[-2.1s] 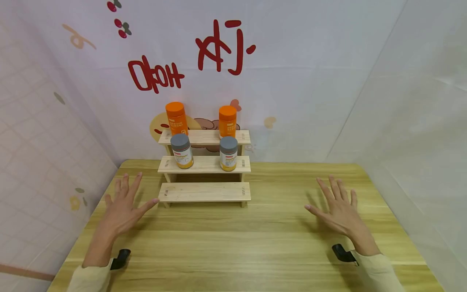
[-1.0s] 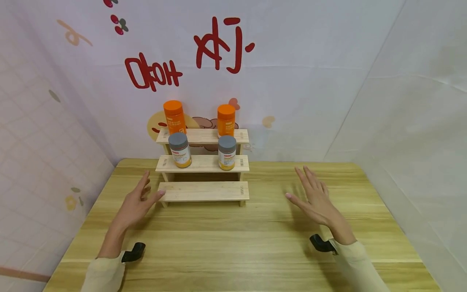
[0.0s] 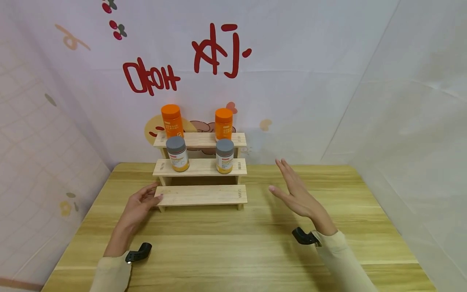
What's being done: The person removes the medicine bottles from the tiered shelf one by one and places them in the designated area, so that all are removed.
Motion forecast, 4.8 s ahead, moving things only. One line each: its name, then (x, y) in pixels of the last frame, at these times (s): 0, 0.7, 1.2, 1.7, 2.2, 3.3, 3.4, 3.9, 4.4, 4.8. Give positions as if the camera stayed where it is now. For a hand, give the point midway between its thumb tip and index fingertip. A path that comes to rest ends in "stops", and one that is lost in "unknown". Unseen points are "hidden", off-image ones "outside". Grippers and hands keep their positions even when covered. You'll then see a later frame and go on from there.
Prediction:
small orange bottle: (224, 124) (224, 124) (224, 124) (224, 124) (224, 124) (224, 125) (224, 124) (235, 124) (250, 123) (261, 131)
right hand: (274, 174) (258, 163) (249, 146) (241, 129) (231, 120) (220, 116) (221, 116) (233, 113) (249, 114) (260, 122)

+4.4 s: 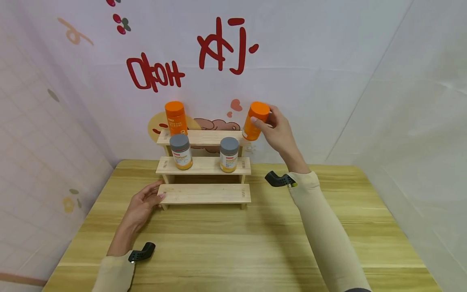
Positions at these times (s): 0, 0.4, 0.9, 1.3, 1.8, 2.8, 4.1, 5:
small orange bottle: (255, 121) (267, 130) (272, 144) (276, 157) (276, 166) stops
right hand: (255, 111) (266, 120) (273, 135) (276, 149) (277, 160) (280, 158) (263, 129) (231, 117)

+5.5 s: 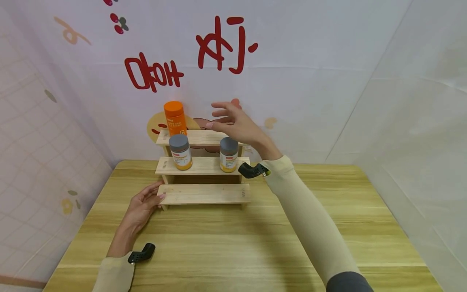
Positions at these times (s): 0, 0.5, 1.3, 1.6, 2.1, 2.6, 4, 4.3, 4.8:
large orange bottle: (176, 119) (176, 119) (175, 120) (174, 119) (175, 118) (182, 113) (222, 111) (236, 115) (259, 124)
right hand: (209, 114) (186, 112) (173, 111) (170, 111) (172, 110) (179, 101) (220, 98) (236, 102) (261, 113)

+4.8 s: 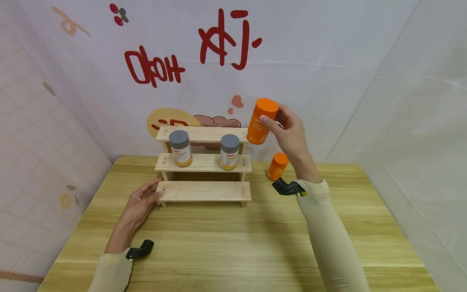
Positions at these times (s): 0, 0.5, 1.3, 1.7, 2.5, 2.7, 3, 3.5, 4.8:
large orange bottle: (261, 122) (281, 132) (305, 147) (306, 155) (297, 167) stops
right hand: (263, 110) (284, 123) (308, 140) (309, 149) (300, 163) (301, 164) (302, 163) (304, 160) (297, 152)

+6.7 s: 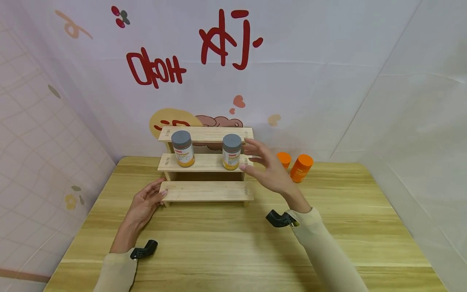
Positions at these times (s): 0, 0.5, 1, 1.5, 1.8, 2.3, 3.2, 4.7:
white bottle with grey cap: (231, 152) (231, 152) (231, 151) (230, 153) (232, 154) (239, 152) (267, 154) (281, 177)
right hand: (242, 153) (235, 145) (229, 142) (226, 147) (228, 147) (235, 145) (265, 146) (280, 170)

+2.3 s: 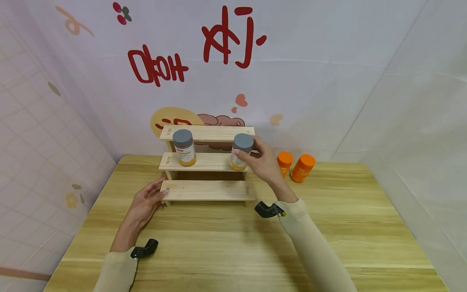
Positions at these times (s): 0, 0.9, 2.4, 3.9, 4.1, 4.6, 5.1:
white bottle with grey cap: (242, 152) (270, 154) (284, 177) (287, 183) stops
right hand: (237, 145) (267, 146) (282, 170) (286, 177) (288, 175) (292, 165) (275, 160)

